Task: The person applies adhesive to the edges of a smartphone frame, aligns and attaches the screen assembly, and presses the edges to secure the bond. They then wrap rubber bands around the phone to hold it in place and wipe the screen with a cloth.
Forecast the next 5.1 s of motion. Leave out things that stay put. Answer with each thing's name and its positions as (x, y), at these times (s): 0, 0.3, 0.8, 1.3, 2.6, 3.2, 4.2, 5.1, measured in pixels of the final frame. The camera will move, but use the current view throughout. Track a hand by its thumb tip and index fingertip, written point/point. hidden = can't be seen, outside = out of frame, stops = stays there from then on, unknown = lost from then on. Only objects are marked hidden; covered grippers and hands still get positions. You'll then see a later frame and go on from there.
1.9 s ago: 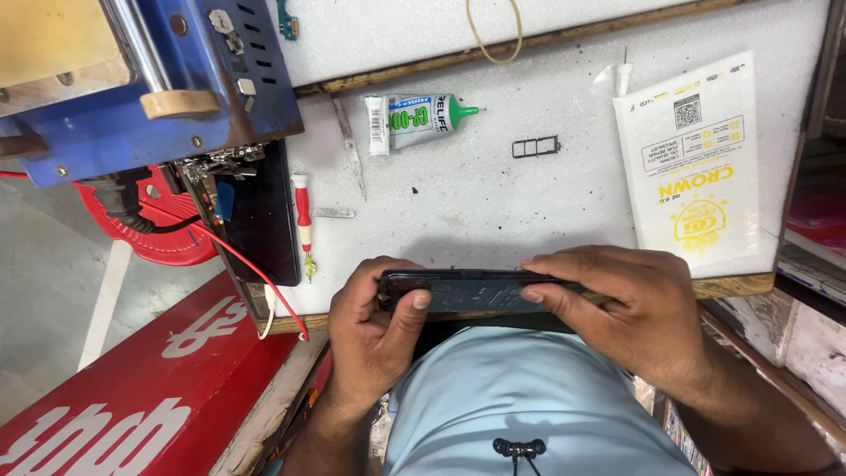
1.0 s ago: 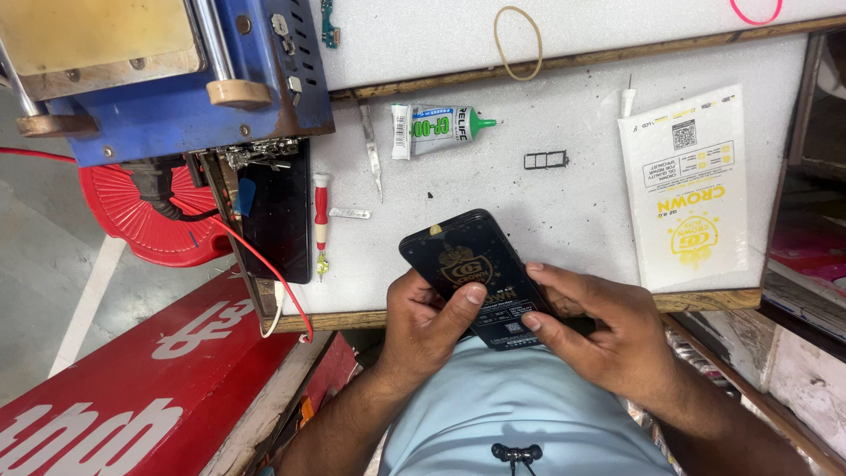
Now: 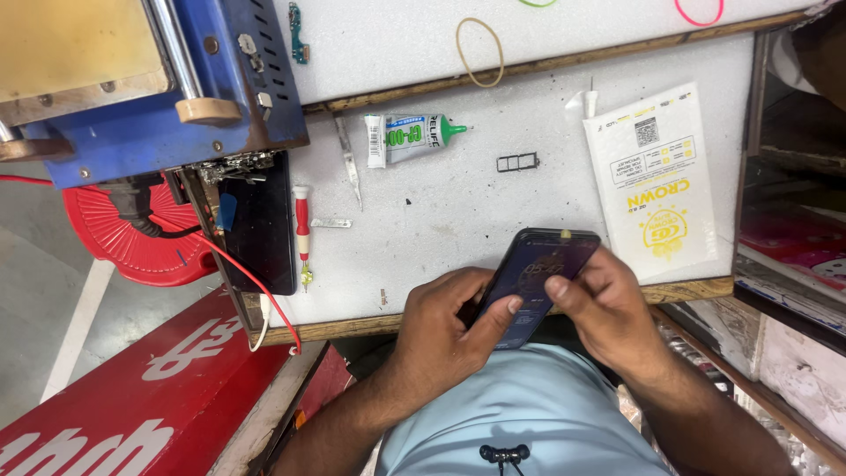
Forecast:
black smartphone: (531, 287) (584, 278) (563, 286) (545, 288) (543, 281) (542, 288) (505, 276) (514, 282)
black SIM tray: (518, 163) (518, 163) (533, 239) (518, 234) hidden hidden hidden hidden
clear printed screen film: (531, 287) (584, 278) (563, 286) (545, 288) (543, 281) (542, 288) (505, 276) (514, 282)
left hand: (517, 306)/(509, 291) (501, 188)/(502, 165) (525, 236)/(525, 212) (508, 235)/(496, 210) (526, 264)/(530, 234) (346, 303)/(340, 291) (467, 320)/(471, 299) (467, 326)/(477, 306)
right hand: (556, 282)/(544, 259) (610, 271)/(603, 247) (591, 273)/(575, 251) (567, 278)/(551, 246) (562, 273)/(553, 244) (570, 282)/(553, 260) (595, 280)/(544, 245) (573, 300)/(597, 225)

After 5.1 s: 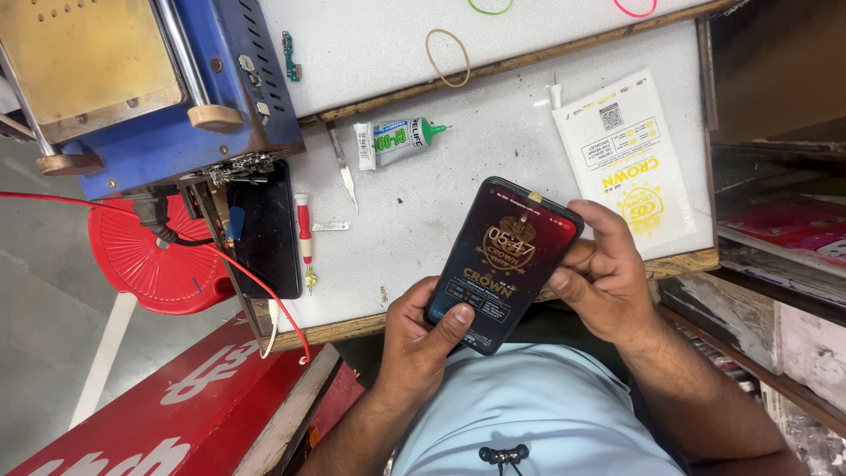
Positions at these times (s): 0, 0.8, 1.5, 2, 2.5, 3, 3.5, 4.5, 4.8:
black smartphone: (504, 264) (454, 290) (504, 342) (504, 345) (505, 348) (504, 317) (488, 315) (451, 271) (454, 268)
clear printed screen film: (504, 264) (453, 293) hidden hidden hidden (502, 322) (487, 320) (450, 271) (447, 271)
left hand: (463, 307)/(473, 291) (405, 294)/(372, 255) (506, 349)/(493, 329) (507, 355)/(496, 326) (509, 357)/(497, 330) (485, 332)/(479, 300) (467, 338)/(446, 286) (365, 263)/(354, 244) (382, 240)/(373, 232)
right hand: (559, 276)/(574, 206) (514, 299)/(503, 269) (511, 341)/(509, 311) (519, 349)/(520, 320) (514, 352)/(517, 322) (530, 311)/(529, 270) (547, 293)/(548, 266) (519, 299)/(506, 267) (492, 320)/(478, 274)

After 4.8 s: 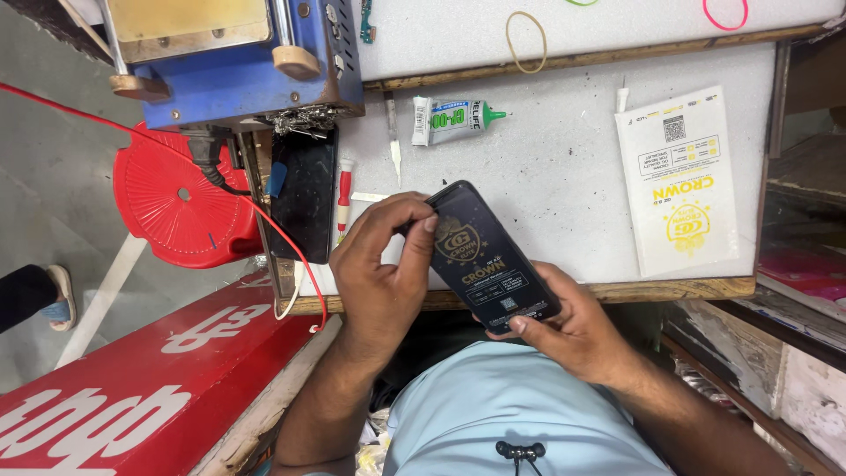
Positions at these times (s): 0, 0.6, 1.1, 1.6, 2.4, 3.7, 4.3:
black smartphone: (486, 259) (556, 218) (597, 203) (604, 205) (518, 296) (490, 302) (447, 298)
clear printed screen film: (486, 259) (548, 257) (561, 288) (390, 337) (291, 170) stops
pink rubber band: (724, 11) (724, 11) (724, 11) (724, 11) (724, 11) (724, 11) (742, 2)
left hand: (432, 216)/(426, 206) (543, 307)/(532, 306) (551, 340)/(545, 333) (335, 330)/(344, 317) (482, 310)/(466, 286) (497, 301)/(487, 281) (433, 282)/(434, 268)
right hand: (518, 316)/(509, 269) (602, 288)/(561, 211) (645, 218)/(558, 195) (637, 215)/(564, 196) (559, 313)/(549, 275) (507, 320)/(510, 281) (737, 45)/(769, 9)

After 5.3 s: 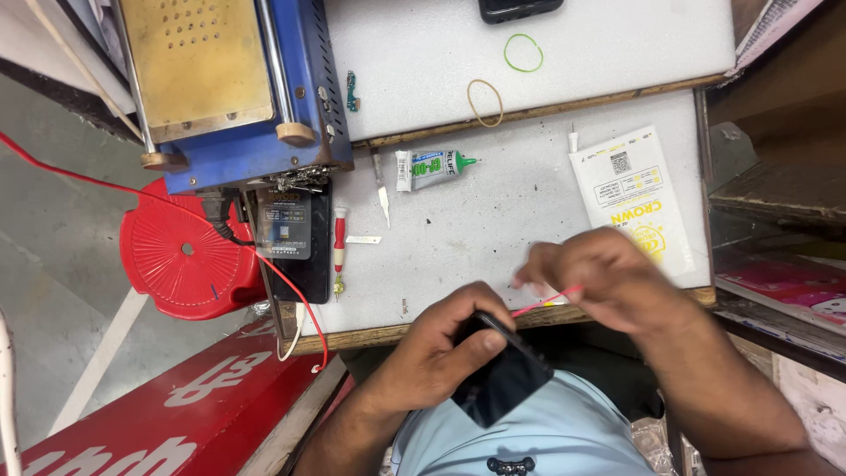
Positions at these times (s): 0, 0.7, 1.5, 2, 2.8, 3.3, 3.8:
black smartphone: (500, 370) (411, 261) (523, 302) (546, 319) (536, 310) (499, 267) (503, 239)
pink rubber band: (542, 303) (425, 276) (533, 285) (539, 297) (549, 317) (498, 291) (495, 257)
left hand: (499, 337)/(506, 331) (293, 258)/(313, 222) (531, 304)/(521, 281) (538, 315)/(534, 293) (537, 303)/(533, 285) (453, 269)/(417, 217) (440, 301)/(413, 270)
right hand: (577, 275)/(575, 300) (628, 283)/(597, 260) (550, 316)/(522, 275) (625, 321)/(559, 311) (634, 301)/(574, 299) (567, 234)/(547, 214) (572, 232)/(552, 207)

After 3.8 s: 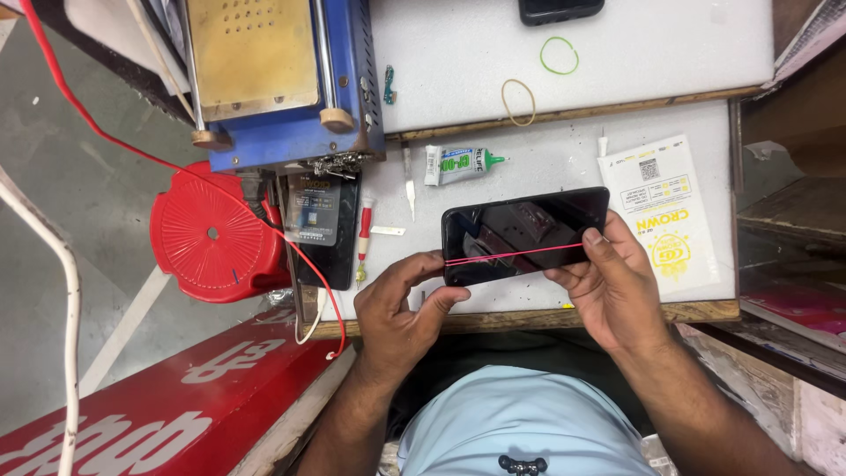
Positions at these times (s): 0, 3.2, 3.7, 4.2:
black smartphone: (525, 237) (511, 251) stops
pink rubber band: (516, 254) (507, 270) stops
right hand: (593, 234)/(574, 210) (569, 256)/(563, 240) stops

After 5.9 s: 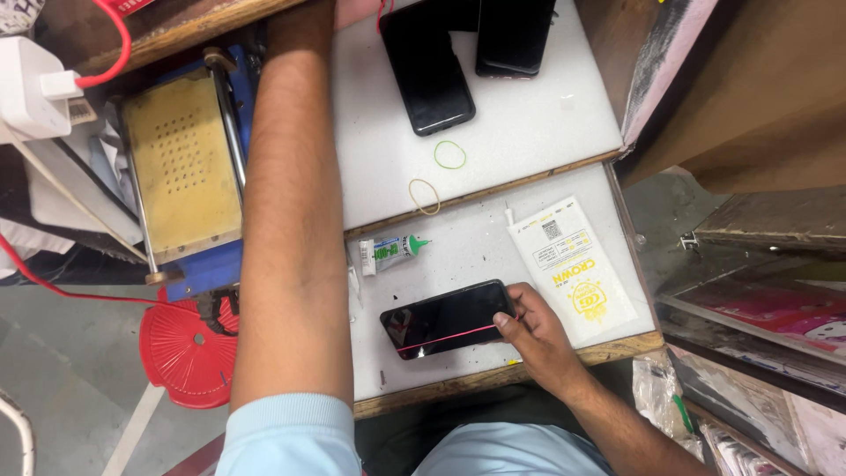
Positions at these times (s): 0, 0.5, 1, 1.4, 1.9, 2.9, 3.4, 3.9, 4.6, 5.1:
black smartphone: (448, 319) (447, 336) (452, 361) (390, 375) (382, 370) (442, 372) (436, 390) (436, 429) (429, 380) (376, 393)
pink rubber band: (447, 337) (447, 355) (456, 380) (403, 378) (398, 369) (452, 377) (445, 399) (430, 424) (417, 381) (359, 396)
bunch of red and orange rubber bands: hidden (405, 84) (471, 239) stops
pink rubber band: hidden hidden hidden hidden (488, 241) (468, 299) (457, 334) (456, 357) (466, 352) (409, 361)
left hand: outside (391, 84)/(388, 77) (428, 332)/(428, 298) (391, 369)/(393, 350) (381, 362)/(380, 339) (426, 367)/(442, 329) (429, 394)/(429, 355) (394, 435)/(446, 380) (437, 388)/(421, 370) (388, 394)/(366, 371)
right hand: (499, 316)/(493, 302) (496, 325)/(485, 311) (483, 347)/(471, 331) (502, 271)/(495, 259) (496, 243)/(500, 229) (480, 351)/(466, 344) (478, 367)/(470, 334) (456, 419)/(448, 390) (458, 382)/(450, 357) (426, 418)/(421, 338)

